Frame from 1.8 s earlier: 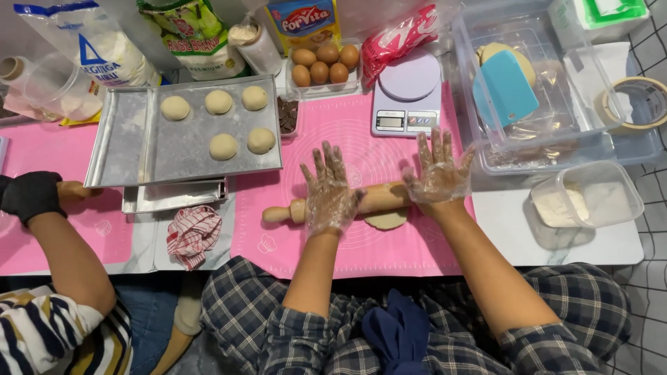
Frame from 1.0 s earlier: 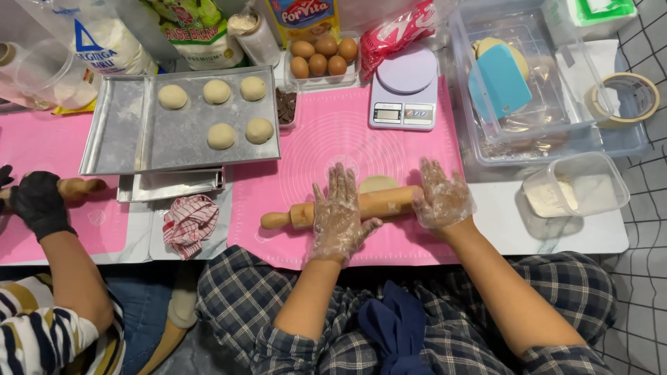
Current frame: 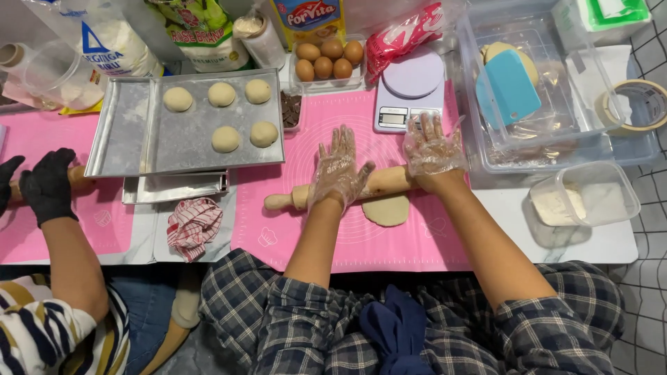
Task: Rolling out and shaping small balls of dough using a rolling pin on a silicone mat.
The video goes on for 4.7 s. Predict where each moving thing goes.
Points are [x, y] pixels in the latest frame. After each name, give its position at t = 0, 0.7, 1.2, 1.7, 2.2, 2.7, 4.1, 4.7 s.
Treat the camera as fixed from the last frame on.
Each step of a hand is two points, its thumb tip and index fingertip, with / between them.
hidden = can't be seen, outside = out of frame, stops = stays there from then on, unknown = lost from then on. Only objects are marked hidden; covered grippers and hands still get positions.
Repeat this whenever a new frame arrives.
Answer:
wooden rolling pin: [363, 186] [369, 228] [361, 196] [362, 187] [368, 209] [369, 212] [372, 225] [363, 180]
left hand: [374, 164]/[349, 133] [397, 270]/[360, 208] [377, 197]/[350, 149] [378, 173]/[350, 135] [398, 241]/[364, 183] [393, 246]/[367, 190] [399, 277]/[367, 219] [374, 163]/[346, 126]
right hand: [400, 156]/[405, 121] [415, 236]/[425, 201] [400, 173]/[414, 140] [403, 165]/[406, 132] [416, 213]/[422, 180] [405, 223]/[428, 187] [414, 237]/[433, 202] [400, 141]/[414, 115]

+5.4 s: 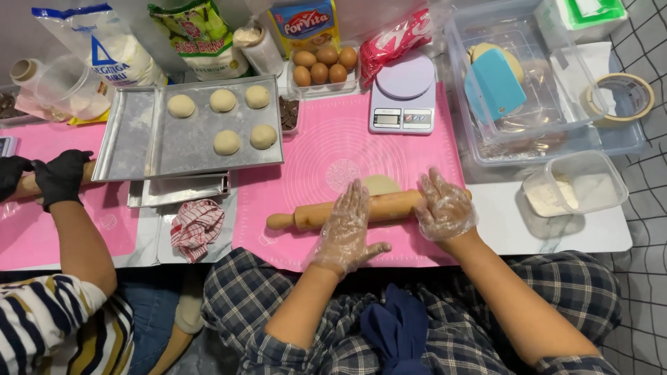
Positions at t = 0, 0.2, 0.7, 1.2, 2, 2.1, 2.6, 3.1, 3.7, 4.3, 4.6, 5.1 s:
wooden rolling pin: [368, 209] [370, 220] [346, 173] [328, 170] [360, 189] [363, 192] [362, 208] [368, 222] [362, 180] [363, 182] [362, 194] [371, 223]
left hand: [395, 253]/[365, 192] [397, 282]/[369, 214] [372, 225]/[362, 184] [289, 216]/[280, 184] [365, 212]/[352, 183] [365, 211]/[352, 184] [374, 228]/[349, 200] [382, 257]/[354, 210] [363, 159]/[336, 127] [365, 161]/[337, 129] [371, 190]/[344, 152] [386, 272]/[353, 214]
right hand: [418, 208]/[421, 177] [411, 235]/[423, 197] [414, 189]/[421, 172] [377, 191]/[385, 184] [427, 149]/[425, 133] [405, 154]/[407, 149] [402, 196]/[411, 186] [413, 232]/[423, 204] [400, 137]/[414, 111] [400, 136]/[415, 108] [404, 173]/[408, 140] [418, 230]/[428, 197]

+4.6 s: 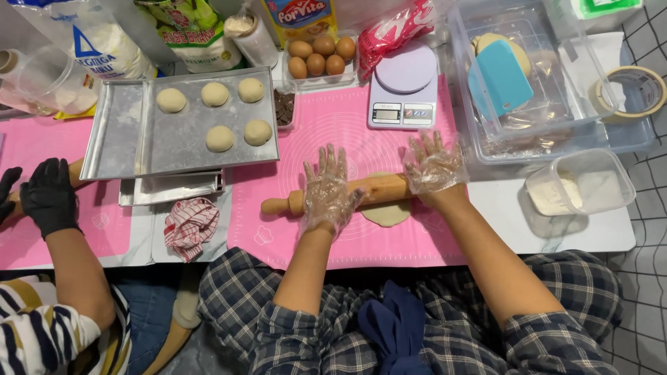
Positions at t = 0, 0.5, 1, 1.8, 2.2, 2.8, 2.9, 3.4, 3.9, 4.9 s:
wooden rolling pin: [360, 193] [368, 224] [365, 203] [361, 186] [366, 209] [369, 224] [367, 220] [355, 186] [357, 185] [363, 214]
left hand: [369, 190]/[341, 150] [384, 275]/[351, 214] [378, 223]/[347, 176] [370, 184]/[345, 145] [390, 251]/[355, 194] [376, 272]/[357, 218] [378, 265]/[355, 210] [363, 181]/[334, 142] [363, 181]/[339, 147] [349, 236]/[347, 201]
right hand: [403, 171]/[408, 136] [418, 231]/[427, 197] [408, 196]/[417, 163] [397, 154]/[399, 126] [413, 207]/[418, 174] [413, 246]/[423, 210] [411, 232]/[421, 198] [379, 146]/[413, 117] [393, 153]/[397, 120] [424, 223]/[431, 202]

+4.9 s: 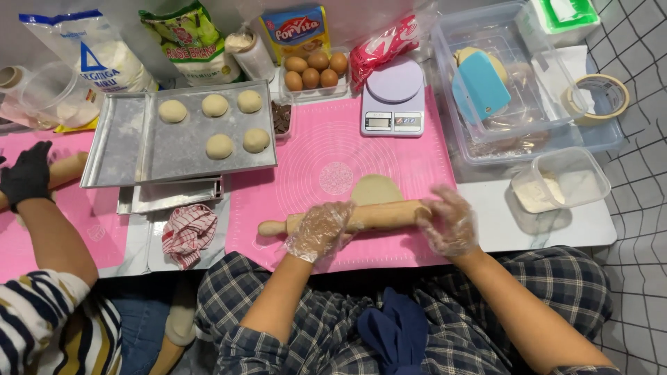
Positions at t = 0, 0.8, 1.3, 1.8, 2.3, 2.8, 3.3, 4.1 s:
wooden rolling pin: [360, 219] [305, 182] [307, 182] [308, 181] [308, 182] [307, 181] [309, 183] [358, 204]
left hand: [347, 241]/[344, 206] [314, 204]/[297, 182] [313, 196]/[300, 181] [313, 199]/[299, 181] [312, 196]/[298, 181] [315, 200]/[301, 184] [318, 211]/[308, 191] [347, 224]/[342, 200]
right hand: [419, 221]/[424, 201] [384, 237]/[385, 219] [369, 206]/[371, 203] [356, 246]/[357, 210] [375, 220]/[381, 201] [369, 201]/[375, 206] [363, 241]/[367, 202] [408, 175]/[414, 166]

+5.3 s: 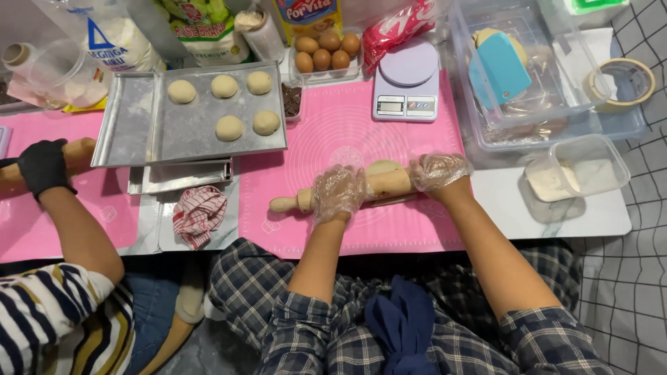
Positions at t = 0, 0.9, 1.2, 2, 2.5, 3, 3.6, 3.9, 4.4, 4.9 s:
wooden rolling pin: [367, 187] [371, 195] [368, 180] [371, 193] [370, 175] [379, 202] [373, 173] [371, 171] [378, 200] [368, 175]
left hand: [365, 174]/[352, 183] [370, 184]/[357, 180] [367, 145]/[349, 147] [380, 186]/[363, 166] [367, 138]/[348, 126] [400, 225]/[373, 176] [379, 142]/[353, 121] [378, 141]/[351, 120] [397, 222]/[368, 181] [374, 173]/[360, 149]
right hand: [404, 164]/[420, 174] [416, 172]/[424, 172] [414, 146]/[420, 158] [419, 180]/[432, 177] [411, 139]/[422, 144] [423, 198]/[434, 190] [416, 151]/[428, 145] [412, 142]/[423, 143] [424, 203]/[434, 184] [411, 159]/[421, 156]

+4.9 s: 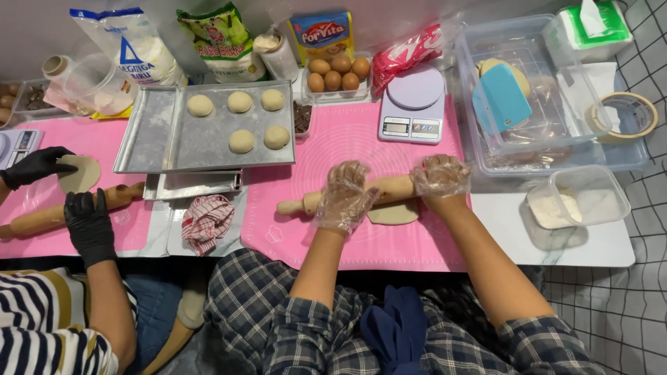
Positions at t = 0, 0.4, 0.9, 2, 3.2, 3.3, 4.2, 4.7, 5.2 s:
wooden rolling pin: [373, 193] [370, 174] [370, 163] [369, 163] [369, 162] [369, 163] [384, 204] [384, 193] [386, 212]
left hand: [378, 192]/[366, 168] [370, 188]/[363, 169] [354, 172]/[351, 147] [356, 174]/[351, 149] [358, 178]/[349, 153] [357, 183]/[347, 157] [372, 186]/[354, 193] [372, 171]/[356, 168] [372, 185]/[354, 179]
right hand: [416, 179]/[426, 177] [416, 144]/[426, 151] [379, 189]/[382, 176] [380, 227]/[374, 197] [378, 229]/[377, 199] [390, 215]/[387, 194] [414, 195]/[430, 197] [413, 176]/[427, 183] [418, 208]/[433, 210]

